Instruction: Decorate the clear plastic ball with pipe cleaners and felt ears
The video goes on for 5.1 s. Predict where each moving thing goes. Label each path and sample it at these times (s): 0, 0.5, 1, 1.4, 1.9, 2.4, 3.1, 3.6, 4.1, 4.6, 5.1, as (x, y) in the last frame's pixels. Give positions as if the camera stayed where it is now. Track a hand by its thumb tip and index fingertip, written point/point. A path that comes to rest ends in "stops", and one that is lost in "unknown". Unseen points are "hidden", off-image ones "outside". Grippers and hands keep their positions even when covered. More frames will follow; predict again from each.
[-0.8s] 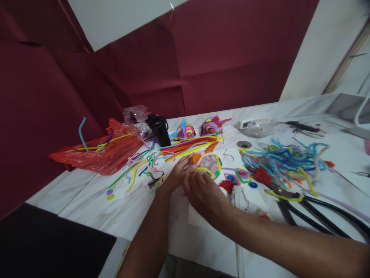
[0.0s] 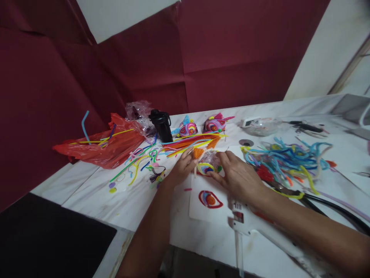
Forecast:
clear plastic ball decorated with pipe cleaners and orange ears: (208, 162) (209, 161) (209, 161) (208, 159) (207, 160) (206, 160) (205, 158) (207, 158) (207, 156) (204, 155) (203, 153)
white hot glue gun: (242, 218) (242, 218) (242, 218) (242, 218) (242, 218) (242, 218) (242, 218) (242, 218) (242, 218) (249, 215) (260, 211)
left hand: (197, 160)/(202, 160) (199, 164)/(199, 150) (196, 166)/(198, 149) (198, 165)/(199, 151) (198, 166)/(199, 150) (197, 163)/(198, 152) (196, 164)/(197, 150) (199, 163)/(198, 147) (197, 160)/(197, 146) (196, 158)/(194, 146) (195, 157)/(194, 148)
right hand: (211, 170)/(216, 159) (212, 167)/(216, 155) (212, 165)/(215, 153) (212, 164)/(208, 149) (211, 165)/(203, 152) (211, 165)/(203, 153) (212, 163)/(210, 145) (213, 161)/(211, 145) (263, 189)/(254, 181) unknown

